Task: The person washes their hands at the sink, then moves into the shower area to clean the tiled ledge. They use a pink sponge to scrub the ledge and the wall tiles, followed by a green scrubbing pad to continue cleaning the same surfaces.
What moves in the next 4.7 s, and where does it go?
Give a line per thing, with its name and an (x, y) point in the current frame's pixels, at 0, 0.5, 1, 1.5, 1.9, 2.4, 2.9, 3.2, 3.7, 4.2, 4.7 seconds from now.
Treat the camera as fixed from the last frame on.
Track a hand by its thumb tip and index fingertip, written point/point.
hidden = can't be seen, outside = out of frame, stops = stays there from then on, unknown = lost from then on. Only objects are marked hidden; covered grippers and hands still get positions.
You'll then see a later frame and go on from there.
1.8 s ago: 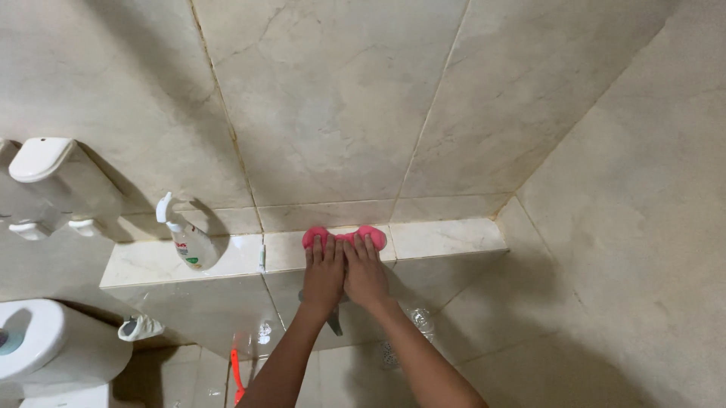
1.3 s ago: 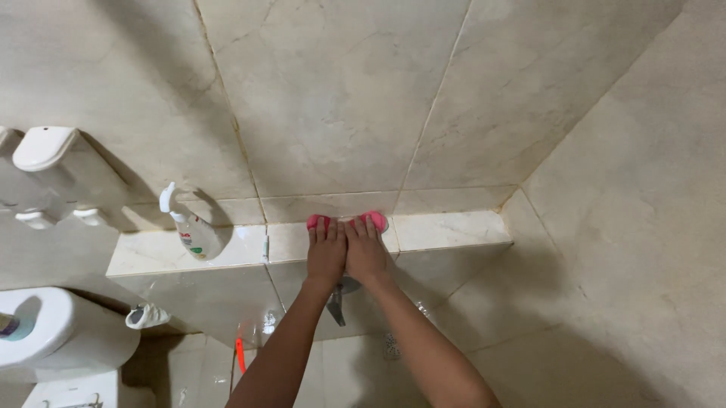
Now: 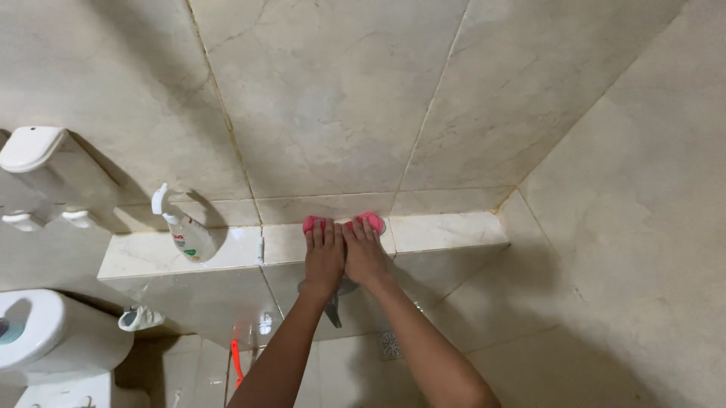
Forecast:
left hand: (339, 246)/(336, 223) (339, 270)/(334, 243) (339, 254)/(338, 229) (340, 257)/(338, 230) (340, 273)/(336, 244) (341, 246)/(341, 222) (341, 260)/(338, 236) (340, 263)/(336, 238) (342, 248)/(338, 226) (340, 267)/(338, 241) (343, 254)/(337, 228)
right hand: (346, 249)/(345, 224) (344, 270)/(346, 241) (345, 254)/(348, 228) (344, 259)/(346, 232) (346, 270)/(347, 243) (347, 252)/(343, 222) (347, 267)/(348, 235) (349, 269)/(350, 239) (350, 252)/(347, 225) (348, 270)/(348, 240) (350, 264)/(349, 230)

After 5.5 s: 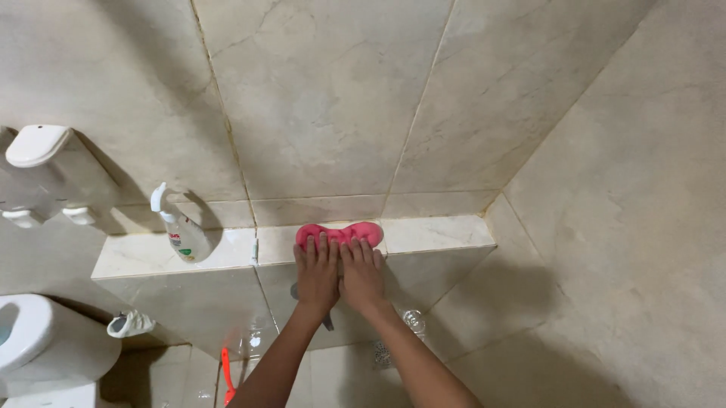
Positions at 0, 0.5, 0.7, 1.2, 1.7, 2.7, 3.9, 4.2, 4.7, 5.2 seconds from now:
left hand: (338, 273)/(332, 240) (341, 261)/(335, 231) (341, 254)/(337, 225) (339, 259)/(335, 235) (335, 267)/(331, 239) (336, 267)/(334, 240) (336, 261)/(331, 235) (336, 257)/(332, 230) (334, 257)/(330, 229) (333, 266)/(328, 234)
right hand: (343, 278)/(345, 243) (345, 267)/(346, 228) (346, 263)/(348, 225) (345, 270)/(345, 233) (342, 274)/(339, 236) (342, 281)/(346, 238) (341, 272)/(344, 234) (340, 273)/(348, 236) (341, 266)/(348, 230) (340, 275)/(350, 234)

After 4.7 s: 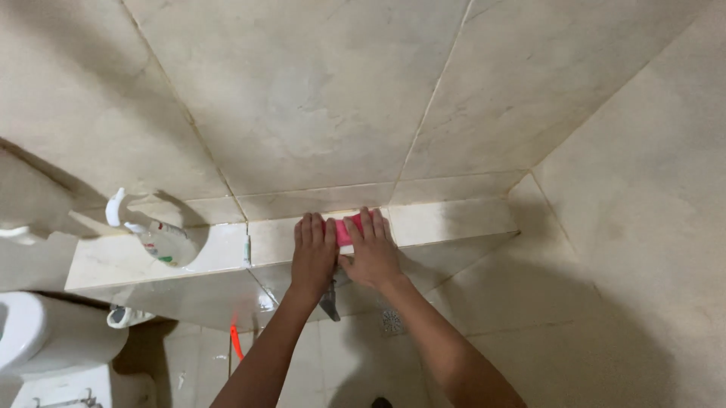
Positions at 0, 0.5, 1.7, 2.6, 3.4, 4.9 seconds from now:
left hand: (333, 248)/(327, 218) (332, 260)/(324, 225) (343, 261)/(335, 222) (338, 248)/(334, 215) (334, 271)/(331, 236) (336, 264)/(335, 228)
right hand: (341, 259)/(349, 217) (339, 271)/(350, 224) (343, 266)/(347, 221) (345, 257)/(347, 215) (343, 283)/(345, 234) (343, 278)/(346, 228)

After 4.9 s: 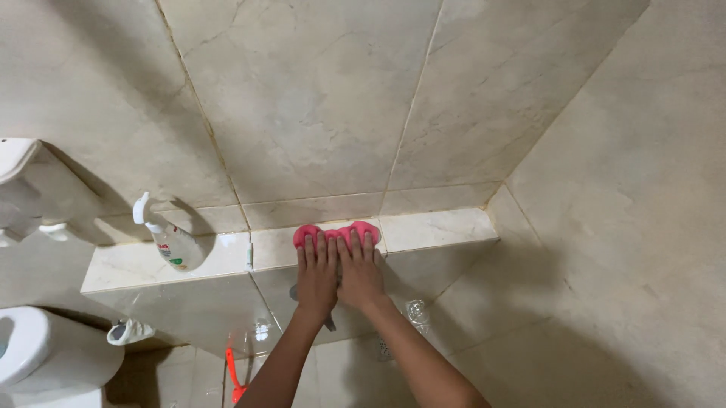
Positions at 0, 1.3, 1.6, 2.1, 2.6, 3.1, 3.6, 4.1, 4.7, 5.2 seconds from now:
pink sponge: (337, 236) (336, 235) (337, 230) (338, 235) (335, 238) (336, 227) (326, 242) (331, 230) (359, 218) (391, 219)
left hand: (332, 270)/(331, 236) (334, 272)/(332, 237) (335, 258)/(330, 225) (336, 257)/(331, 228) (334, 279)/(329, 239) (335, 253)/(330, 223) (324, 283)/(320, 245) (325, 252)/(328, 235) (364, 240)/(364, 220) (401, 235)/(396, 218)
right hand: (340, 283)/(341, 236) (340, 281)/(341, 235) (340, 253)/(342, 225) (341, 263)/(342, 227) (338, 284)/(340, 241) (337, 259)/(339, 223) (327, 270)/(330, 237) (335, 244)/(336, 231) (377, 229)/(373, 222) (416, 229)/(408, 221)

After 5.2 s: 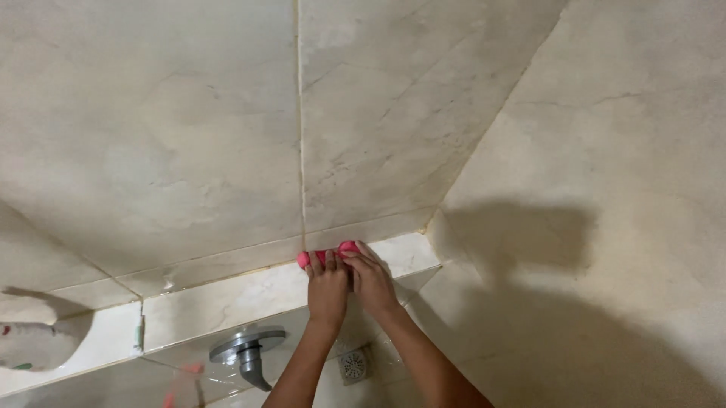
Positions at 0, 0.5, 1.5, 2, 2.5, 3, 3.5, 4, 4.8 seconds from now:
pink sponge: (328, 256) (371, 246) (396, 241) (355, 274) (247, 298) (244, 283) (248, 279) (240, 288) (255, 267)
left hand: (342, 272)/(335, 252) (377, 259)/(370, 243) (391, 258)/(389, 246) (344, 296)/(349, 284) (239, 331)/(237, 308) (244, 297)/(238, 279) (244, 286)/(241, 271) (244, 308)/(234, 285) (253, 294)/(250, 268)
right hand: (356, 267)/(346, 258) (386, 256)/(383, 243) (402, 263)/(403, 244) (362, 296)/(361, 278) (253, 319)/(250, 301) (250, 293)/(250, 283) (251, 280)/(254, 272) (248, 306)/(248, 286) (252, 294)/(256, 263)

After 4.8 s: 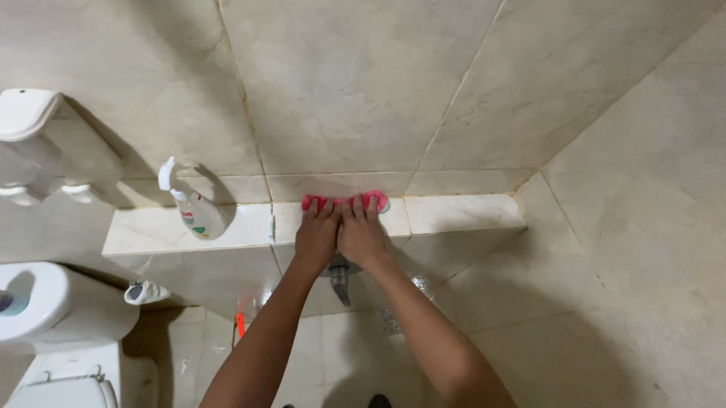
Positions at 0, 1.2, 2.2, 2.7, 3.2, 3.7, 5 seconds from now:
left hand: (338, 227)/(337, 204) (338, 226)/(338, 199) (337, 256)/(332, 220) (336, 225)/(333, 198) (339, 262)/(336, 224) (339, 227)/(334, 203) (338, 233)/(331, 205)
right hand: (340, 226)/(346, 200) (339, 230)/(343, 200) (341, 253)/(343, 217) (343, 235)/(341, 198) (341, 260)/(345, 224) (339, 237)/(343, 202) (339, 237)/(341, 204)

